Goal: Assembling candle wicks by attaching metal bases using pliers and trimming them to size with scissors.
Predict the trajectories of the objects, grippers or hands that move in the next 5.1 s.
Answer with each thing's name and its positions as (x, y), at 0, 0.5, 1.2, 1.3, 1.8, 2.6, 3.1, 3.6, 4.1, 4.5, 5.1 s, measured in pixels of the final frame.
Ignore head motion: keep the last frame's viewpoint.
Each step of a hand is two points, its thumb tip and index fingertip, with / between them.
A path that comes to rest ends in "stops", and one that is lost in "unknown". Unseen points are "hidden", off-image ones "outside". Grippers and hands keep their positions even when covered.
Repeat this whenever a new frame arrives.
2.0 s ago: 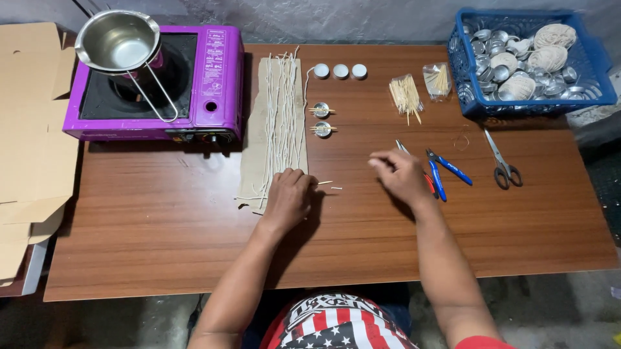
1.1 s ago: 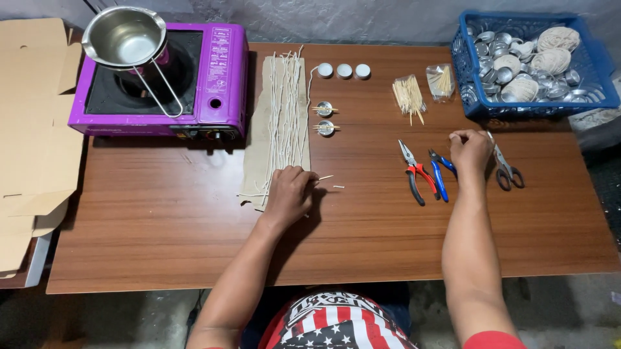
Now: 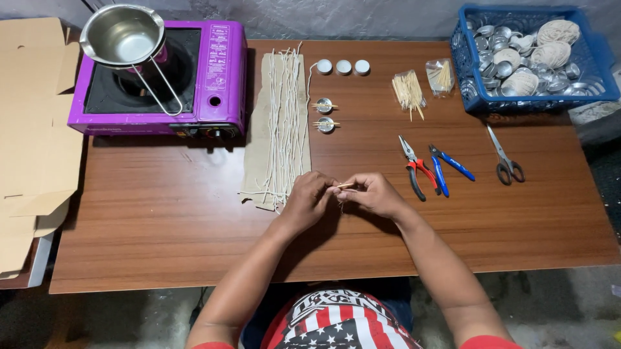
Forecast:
pair of wooden toothpicks: (341, 186) (332, 173) (328, 176) (327, 176) (321, 169) (328, 172) (338, 182) (346, 202) (346, 200) (338, 196) (336, 176)
thin rubber band: (342, 202) (345, 195) (345, 193) (345, 192) (345, 191) hidden hidden hidden hidden (348, 192) (346, 182)
left hand: (338, 188)/(338, 185) (328, 180)/(330, 176) (327, 180)/(326, 181) (326, 179)/(326, 181) (320, 174)/(323, 178) (327, 176)/(329, 179) (337, 184)/(337, 184) (344, 202)/(342, 199) (338, 202)/(337, 201) (334, 196)/(333, 199) (331, 183)/(331, 183)
right hand: (340, 195)/(338, 188) (345, 187)/(338, 180) (348, 199)/(352, 203) (352, 203)/(354, 205) (351, 183)/(360, 176) (339, 190)/(337, 189) (343, 194)/(342, 189) (347, 200)/(347, 199) (349, 195)/(345, 193) (357, 188)/(354, 182) (353, 174)/(352, 169)

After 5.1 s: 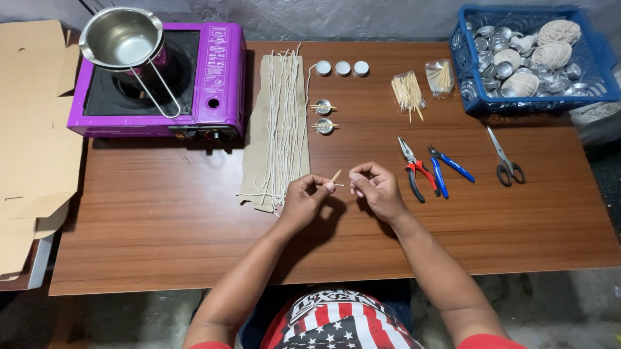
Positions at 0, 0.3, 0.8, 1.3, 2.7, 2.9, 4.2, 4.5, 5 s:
pair of wooden toothpicks: (335, 178) (335, 180) (337, 184) (338, 184) (333, 198) (330, 188) stops
left hand: (330, 185)/(331, 185) (332, 186)/(332, 184) (333, 190)/(334, 185) (332, 188)/(332, 188) (331, 202)/(329, 201) (326, 189)/(327, 192) stops
right hand: (352, 176)/(351, 171) (342, 188)/(340, 186) (340, 188)/(338, 183) (340, 191)/(339, 188) (336, 198)/(339, 199) (330, 196)/(328, 195) (334, 198)/(334, 194) (336, 195)/(335, 193) (340, 186)/(337, 187)

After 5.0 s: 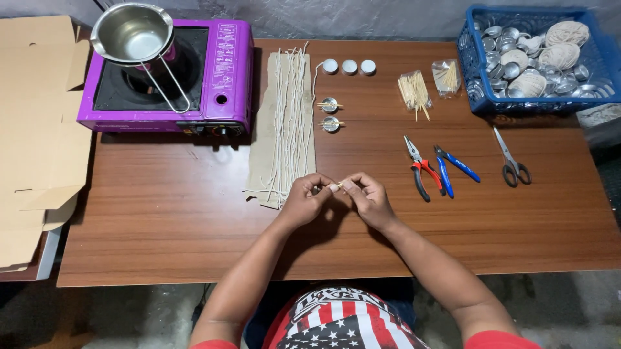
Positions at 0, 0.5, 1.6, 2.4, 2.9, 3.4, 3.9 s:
pair of wooden toothpicks: (339, 185) (338, 190) (342, 186) (334, 181) (335, 175) (332, 172) (333, 170)
thin rubber band: hidden hidden hidden (339, 187) (355, 183) hidden hidden
blue-handled cutters: (450, 166) (450, 166) (450, 166) (450, 166) (448, 162) (443, 165) (354, 203)
left hand: (332, 186)/(336, 187) (334, 194)/(336, 194) (340, 190)/(340, 186) (332, 187)/(335, 188) (333, 180)/(331, 178) (332, 178)/(330, 176) (334, 176)/(332, 172)
right hand: (345, 182)/(342, 183) (342, 185)/(340, 190) (348, 179)/(346, 185) (347, 193)/(342, 183) (442, 175)/(458, 160) (442, 169)/(429, 164) (359, 198)/(341, 198)

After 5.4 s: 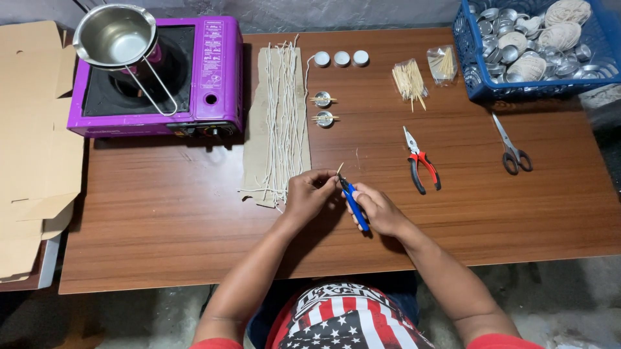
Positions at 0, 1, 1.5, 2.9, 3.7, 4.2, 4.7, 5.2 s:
pair of wooden toothpicks: (339, 171) (335, 175) (339, 185) (356, 170) (343, 174) (344, 176) (343, 181) (342, 188)
blue-handled cutters: (354, 203) (447, 149) stops
left hand: (338, 180)/(338, 175) (332, 182)/(333, 179) (336, 192)/(338, 190) (336, 176)/(334, 176) (331, 174)/(320, 165) (335, 178)/(320, 172) (337, 185)/(316, 176) (335, 191)/(316, 178)
right hand: (354, 193)/(346, 200) (434, 155)/(458, 143) (348, 183)/(345, 181) (369, 168)/(366, 169) (356, 174)/(356, 176) (355, 176)/(355, 179) (353, 181)/(353, 183) (350, 184)/(352, 187)

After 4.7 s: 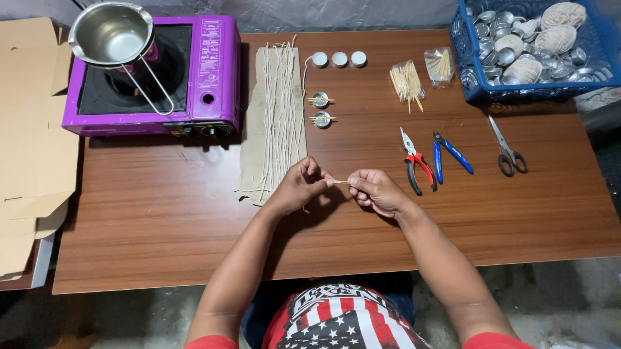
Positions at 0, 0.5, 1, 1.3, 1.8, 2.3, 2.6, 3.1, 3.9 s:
left hand: (334, 185)/(312, 175) (332, 191)/(313, 177) (328, 184)/(326, 165) (327, 183)/(324, 170) (331, 184)/(326, 168) (333, 184)/(328, 168) (333, 184)/(327, 169) (330, 179)/(323, 167) (326, 176)/(322, 168)

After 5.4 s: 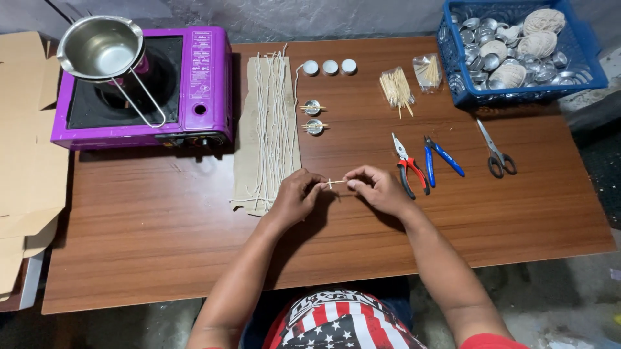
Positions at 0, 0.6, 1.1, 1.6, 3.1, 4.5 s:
pair of wooden toothpicks: (336, 182) (329, 176) (330, 180) (328, 176) (312, 168) (318, 149)
short white wick piece: (330, 183) (326, 178) (326, 181) (324, 177) (309, 170) (317, 151)
aluminium tealight cup: hidden hidden hidden (479, 72) (319, 151) (319, 151)
left hand: (324, 184)/(324, 181) (320, 180)/(320, 177) (321, 182)/(322, 179) (318, 179)/(318, 177) (305, 172)/(304, 169) (304, 177)/(305, 169)
right hand: (349, 183)/(344, 176) (482, 72)/(479, 64) (468, 71)/(476, 73) (480, 69)/(482, 72) (315, 161)/(321, 139) (330, 149)/(329, 145)

